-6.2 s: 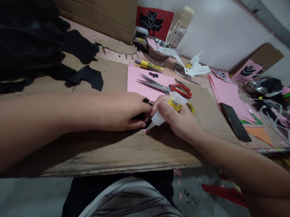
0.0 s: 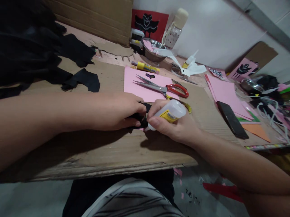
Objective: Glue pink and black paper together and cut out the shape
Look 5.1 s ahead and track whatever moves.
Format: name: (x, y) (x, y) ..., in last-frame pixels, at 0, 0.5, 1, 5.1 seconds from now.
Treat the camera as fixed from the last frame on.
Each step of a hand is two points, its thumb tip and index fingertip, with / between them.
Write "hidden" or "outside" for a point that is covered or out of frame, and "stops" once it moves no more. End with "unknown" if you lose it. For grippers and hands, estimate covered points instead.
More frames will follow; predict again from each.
black sheet with pink paper shape: hidden hidden (144, 117) (147, 123)
right hand: (142, 124)/(155, 125) (141, 123)/(153, 123) (150, 114)/(156, 121) (157, 129)/(155, 111)

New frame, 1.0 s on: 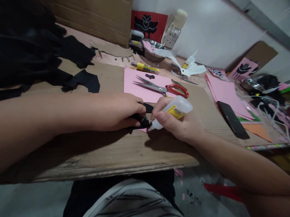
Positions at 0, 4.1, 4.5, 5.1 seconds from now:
clear glue bottle with yellow label: (173, 112) (171, 117) (175, 116) (179, 121)
black sheet with pink paper shape: (144, 118) (147, 124) (147, 124) (151, 122)
left hand: (139, 122)/(139, 122) (137, 127)/(135, 129) (135, 128)/(134, 130) (145, 130)/(139, 131)
right hand: (150, 115)/(156, 121) (157, 129)/(154, 111) (160, 131)/(156, 110) (158, 131)/(167, 123)

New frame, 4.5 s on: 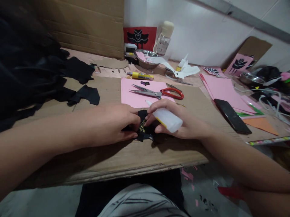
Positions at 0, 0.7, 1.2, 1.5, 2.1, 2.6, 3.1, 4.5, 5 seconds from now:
clear glue bottle with yellow label: (166, 119) (166, 123) (156, 115) (155, 116) (154, 116) (157, 118) (167, 145) (185, 60) (168, 69)
black sheet with pink paper shape: (144, 128) (146, 126) (146, 125) (146, 125) (145, 124) (146, 125) (148, 126) hidden (140, 118)
left hand: (134, 133)/(133, 135) (143, 134)/(137, 135) (142, 134)/(139, 135) stops
right hand: (154, 134)/(149, 114) (148, 133)/(158, 126) (145, 112)/(151, 119) (143, 113)/(150, 119) (142, 114)/(149, 120) (142, 119)/(151, 120) (140, 160)/(147, 146) (181, 58)/(181, 55) (164, 69)/(166, 67)

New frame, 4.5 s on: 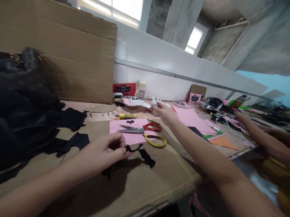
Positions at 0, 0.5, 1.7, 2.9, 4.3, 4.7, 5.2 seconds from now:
clear glue bottle with yellow label: (155, 105) (147, 109) (145, 111) stops
black sheet with pink paper shape: hidden (124, 158) (130, 138) (127, 140) (130, 134) (131, 136) (119, 133)
right hand: (152, 104)/(151, 102) (143, 109)/(145, 107) (133, 130)/(136, 140) (135, 126)/(135, 136) (138, 123)/(134, 126) (137, 124)/(134, 125) (147, 120)/(144, 122)

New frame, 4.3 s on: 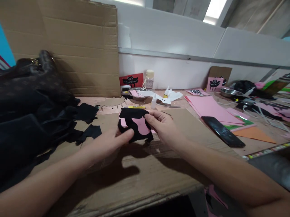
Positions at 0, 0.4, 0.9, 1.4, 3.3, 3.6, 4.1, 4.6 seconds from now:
black sheet with pink paper shape: (136, 125) (138, 127) (125, 124) (117, 118) (96, 99) (95, 99) (95, 98) (94, 97)
scissors with red and yellow handles: (163, 116) (163, 116) (163, 116) (151, 122) hidden (131, 124) stops
right hand: (143, 114)/(141, 117) (143, 115)/(140, 116) (155, 110)/(152, 113) (159, 128)/(158, 124) unknown

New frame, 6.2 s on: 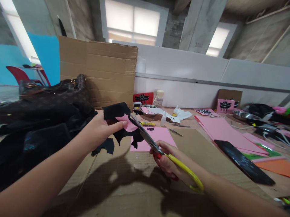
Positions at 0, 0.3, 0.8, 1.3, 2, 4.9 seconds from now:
black sheet with pink paper shape: (123, 122) (123, 123) (123, 122) (125, 124) (126, 126) (129, 130)
left hand: (130, 122)/(128, 117) (130, 121)/(128, 117) (129, 119)/(128, 117) (131, 123)/(130, 120) (131, 126)/(131, 125) (134, 129)/(136, 121)

